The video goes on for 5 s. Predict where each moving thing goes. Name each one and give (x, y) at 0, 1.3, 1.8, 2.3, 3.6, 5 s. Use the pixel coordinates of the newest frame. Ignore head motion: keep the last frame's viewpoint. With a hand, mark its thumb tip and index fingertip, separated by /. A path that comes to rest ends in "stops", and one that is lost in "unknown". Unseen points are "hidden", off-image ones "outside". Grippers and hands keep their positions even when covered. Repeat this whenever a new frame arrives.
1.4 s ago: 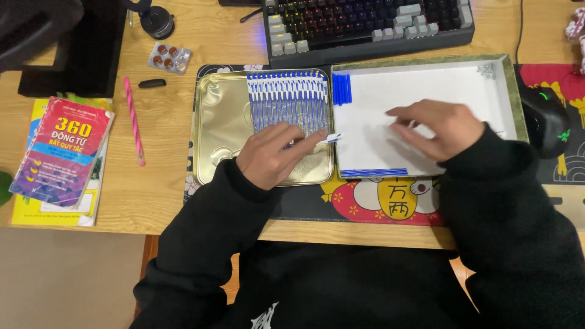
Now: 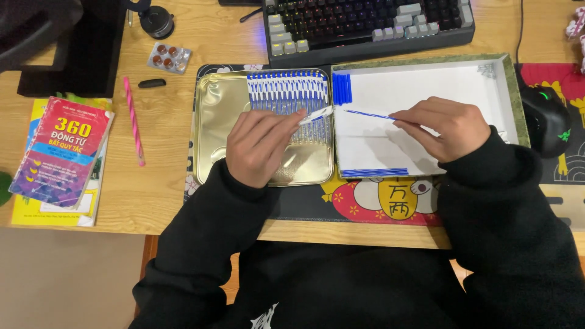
clear pen barrel with white clip: (302, 122) (312, 132) (316, 138) (323, 150) (320, 141) (338, 168)
thin blue ink refill: (373, 115) (368, 174) (369, 171) hidden hidden hidden
left hand: (296, 123)/(301, 112) (305, 137)/(313, 127) (312, 145)/(319, 133) (321, 148)/(331, 148) (305, 131)/(324, 132) (334, 169)/(341, 156)
right hand: (399, 126)/(394, 115) (373, 176)/(376, 175) (370, 156)/(367, 143) (354, 153)/(347, 144) (497, 61)/(502, 62) (347, 174)/(340, 167)

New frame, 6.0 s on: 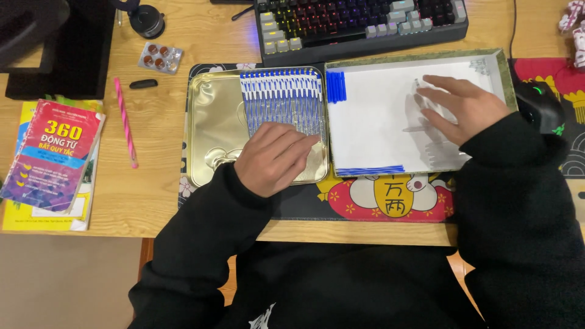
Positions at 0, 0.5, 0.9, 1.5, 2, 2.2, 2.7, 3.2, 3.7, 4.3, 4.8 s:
clear pen barrel with white clip: (430, 129) (430, 129) (430, 129) (430, 129) (430, 129) (430, 129) (458, 135) (460, 137) (460, 137) hidden hidden
small metal spring: (417, 84) (421, 81) (424, 79) (458, 77) hidden hidden hidden hidden hidden hidden hidden
left hand: (305, 146)/(315, 139) (304, 147)/(314, 140) (300, 145)/(315, 134) (298, 144)/(315, 135) (300, 147)/(315, 137) (301, 149)/(314, 139) (302, 151)/(315, 141) (301, 151)/(314, 141) (300, 149)/(313, 141) (242, 106)/(248, 91) (243, 113)/(245, 100)
right hand: (426, 112)/(421, 88) (396, 131)/(383, 100) (416, 121)/(420, 87) (460, 92)/(461, 76) (455, 101)/(466, 89) (457, 100)/(459, 85) (474, 131)/(470, 125) (471, 112)/(480, 112) (472, 110)/(478, 121) (404, 134)/(407, 131) (402, 134)/(402, 131)

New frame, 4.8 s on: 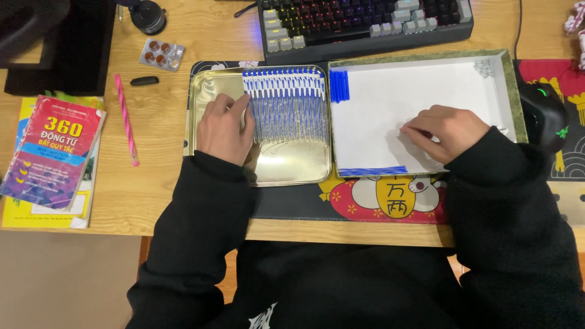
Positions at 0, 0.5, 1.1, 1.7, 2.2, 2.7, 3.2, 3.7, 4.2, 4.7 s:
clear pen with white clip: (248, 104) (248, 106) (224, 109) (275, 102) (339, 115) (334, 126) (338, 125) (329, 132) (323, 101) (319, 95)
left hand: (246, 112)/(248, 98) (249, 111)/(242, 114) (221, 120)/(217, 111) (275, 118)/(274, 81) (327, 122)/(344, 98) (322, 133)/(338, 111) (327, 134)/(344, 111) (320, 140)/(336, 117) (313, 115)/(330, 90) (305, 110)/(325, 88)
right hand: (406, 134)/(406, 130) (407, 134)/(405, 129) (407, 136)/(405, 129) (369, 147)/(364, 144) (337, 164)/(333, 159) (342, 170)/(339, 167) (339, 173)/(339, 170) (329, 175)/(328, 172) (316, 161)/(316, 157) (316, 157)/(313, 155)

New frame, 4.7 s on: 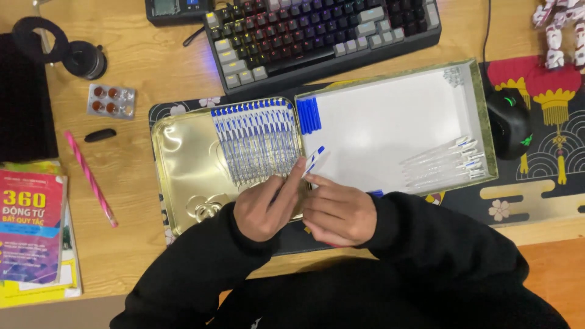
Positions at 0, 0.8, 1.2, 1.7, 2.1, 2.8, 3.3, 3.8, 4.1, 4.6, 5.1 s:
clear pen with white clip: (303, 174) (298, 174) (298, 160) (174, 115) (179, 100) (305, 151) (296, 147) (302, 147) (302, 149) (313, 174) (290, 166)
blue pen plunger: hidden hidden hidden hidden hidden hidden hidden hidden hidden (338, 153) (346, 139)
left hand: (289, 182)/(308, 162) (285, 177)/(303, 160) (286, 170)/(300, 146) (175, 119)/(176, 95) (180, 102)/(180, 84) (299, 161)/(314, 139) (288, 157)/(301, 132) (292, 159)/(303, 137) (294, 164)/(305, 140) (305, 178)/(320, 161) (283, 170)/(302, 151)
right hand: (304, 221)/(302, 217) (303, 216)/(305, 215) (300, 207)/(309, 207) (321, 195)/(332, 189) (324, 187)/(328, 185) (306, 194)/(305, 192) (298, 191)/(307, 192) (299, 190)/(308, 193) (298, 191)/(309, 195) (330, 149)/(337, 180) (366, 122)/(367, 154)

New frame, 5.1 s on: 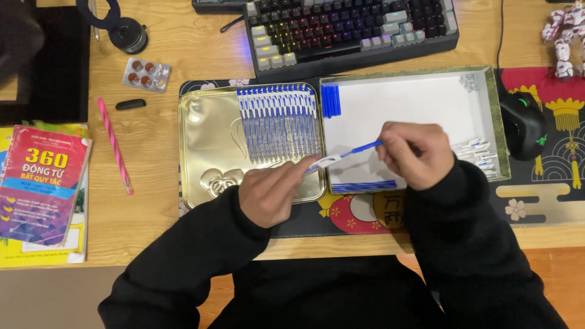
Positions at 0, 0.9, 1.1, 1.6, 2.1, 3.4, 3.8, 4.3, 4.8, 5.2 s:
clear pen with white clip: (303, 172) (305, 174) (305, 172) (308, 175) (308, 175) (309, 173) (311, 165) (303, 162) (293, 147) (291, 145)
blue pen plunger: (365, 147) (358, 108) (355, 111) (343, 107) (341, 101) stops
left hand: (296, 176)/(317, 157) (298, 176)/(317, 155) (299, 177)/(318, 154) (304, 180)/(323, 160) (305, 179)/(324, 159) (307, 177)/(328, 163) (308, 168)/(322, 157) (305, 166)/(313, 161) (286, 148)/(298, 145) (280, 146)/(295, 138)
right hand: (382, 129)/(381, 161) (356, 109)/(355, 103) (351, 115)/(352, 106) (348, 119)/(349, 111) (344, 114)/(346, 106) (346, 118)/(348, 109) (338, 169)/(328, 160) (340, 165)/(336, 163) (381, 150)/(376, 146) (389, 152)/(388, 146)

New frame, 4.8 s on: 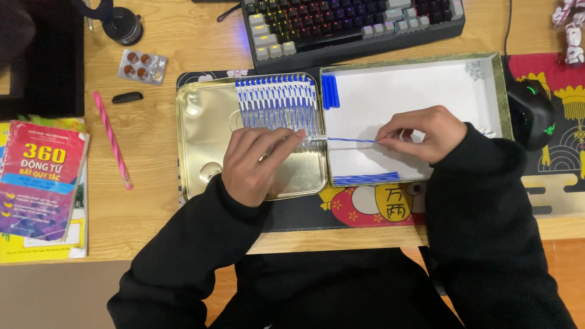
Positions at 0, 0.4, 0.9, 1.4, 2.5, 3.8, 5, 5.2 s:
clear pen with white clip: (292, 139) (290, 137) (290, 137) (291, 137) (295, 143) (308, 163) (346, 165) (334, 174)
thin blue ink refill: (353, 140) (359, 139) (350, 154) (356, 161) (361, 177) (366, 177) stops
left hand: (285, 140)/(298, 137) (279, 139)/(294, 130) (281, 139)/(296, 127) (281, 138)/(296, 126) (287, 142)/(303, 132) (311, 168)/(320, 164) (317, 169)/(328, 160) (318, 172)/(325, 168)
right hand: (383, 141)/(378, 137) (392, 143)/(390, 137) (356, 158)/(356, 143) (363, 161)/(363, 156) (360, 175)/(362, 170) (350, 159)/(349, 155) (360, 171)/(355, 157) (329, 178)/(328, 169)

